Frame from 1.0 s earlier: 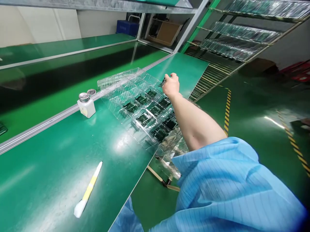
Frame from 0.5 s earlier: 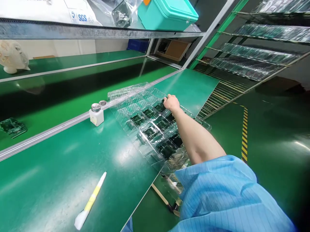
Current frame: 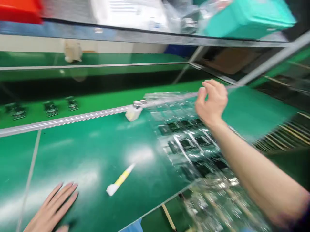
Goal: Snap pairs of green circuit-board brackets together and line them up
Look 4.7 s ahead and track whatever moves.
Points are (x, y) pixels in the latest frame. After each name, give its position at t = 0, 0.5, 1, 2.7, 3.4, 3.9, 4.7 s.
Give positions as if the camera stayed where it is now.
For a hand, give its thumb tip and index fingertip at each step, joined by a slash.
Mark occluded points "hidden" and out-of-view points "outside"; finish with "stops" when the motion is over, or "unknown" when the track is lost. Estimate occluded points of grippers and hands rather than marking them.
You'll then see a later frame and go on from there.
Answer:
green circuit-board bracket: (72, 103) (72, 103) (47, 106) (42, 206) (42, 207) (42, 212) (46, 224)
green circuit-board bracket: (50, 108) (50, 108) (50, 108) (76, 203) (70, 200) (69, 202) (60, 224)
left hand: (73, 205)/(82, 185) (91, 152)/(92, 143) (90, 147)/(91, 142) (67, 203)/(63, 177) (41, 200)/(50, 195) (42, 212)/(49, 190) (56, 214)/(59, 207)
right hand: (197, 88)/(193, 86) (73, 107)/(71, 97) (45, 107)/(53, 98) (66, 220)/(71, 190) (69, 211)/(74, 183) (68, 214)/(72, 190) (62, 231)/(58, 209)

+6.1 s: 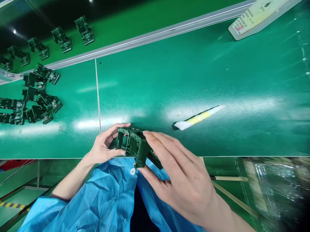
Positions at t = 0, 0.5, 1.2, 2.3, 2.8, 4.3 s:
green circuit-board bracket: (124, 140) (139, 146) (132, 142) (131, 144) (131, 143) (110, 104)
green circuit-board bracket: (142, 149) (163, 147) (157, 147) (156, 148) (157, 149) (195, 98)
left hand: (126, 155)/(125, 125) (139, 161)/(139, 125) (130, 154)/(131, 126) (132, 156)/(131, 128) (130, 153)/(129, 128) (94, 98)/(112, 97)
right hand: (140, 159)/(138, 133) (155, 155)/(166, 125) (150, 158)/(163, 129) (148, 158)/(157, 127) (148, 161)/(157, 127) (224, 92)/(197, 92)

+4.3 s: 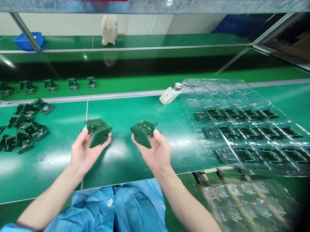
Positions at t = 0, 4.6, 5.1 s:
green circuit-board bracket: hidden (92, 93) (107, 114)
right hand: (151, 131)/(144, 130) (92, 99)/(94, 88) unknown

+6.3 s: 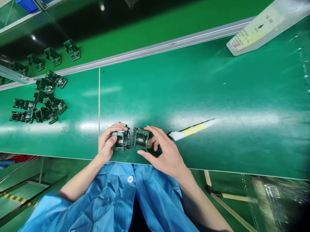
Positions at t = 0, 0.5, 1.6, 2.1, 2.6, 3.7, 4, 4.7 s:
green circuit-board bracket: (121, 139) (120, 135) (121, 132) (115, 137) (117, 140) (122, 147) stops
green circuit-board bracket: (141, 139) (142, 139) (152, 132) (129, 142) (131, 146) (144, 151) stops
left hand: (117, 136)/(123, 129) (118, 134)/(122, 126) (111, 142)/(108, 119) (119, 149)/(117, 126) (120, 154)/(119, 128) (120, 159)/(121, 131) stops
right hand: (140, 147)/(143, 126) (138, 150)/(143, 128) (151, 139)/(154, 120) (128, 149)/(133, 128) (131, 154)/(134, 136) (139, 160)/(152, 137) (140, 158)/(150, 141) (138, 160)/(148, 140)

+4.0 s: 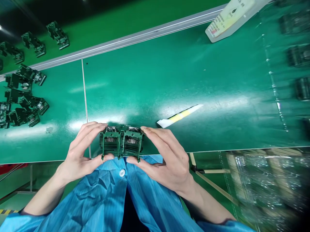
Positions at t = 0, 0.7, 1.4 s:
green circuit-board bracket: (110, 141) (111, 141) (104, 127)
green circuit-board bracket: (133, 142) (132, 142) (149, 129)
left hand: (111, 153)/(106, 125) (113, 153)/(108, 126) (103, 139)/(99, 123)
right hand: (132, 149)/(139, 131) (129, 151)/(137, 129) (147, 145)/(150, 138)

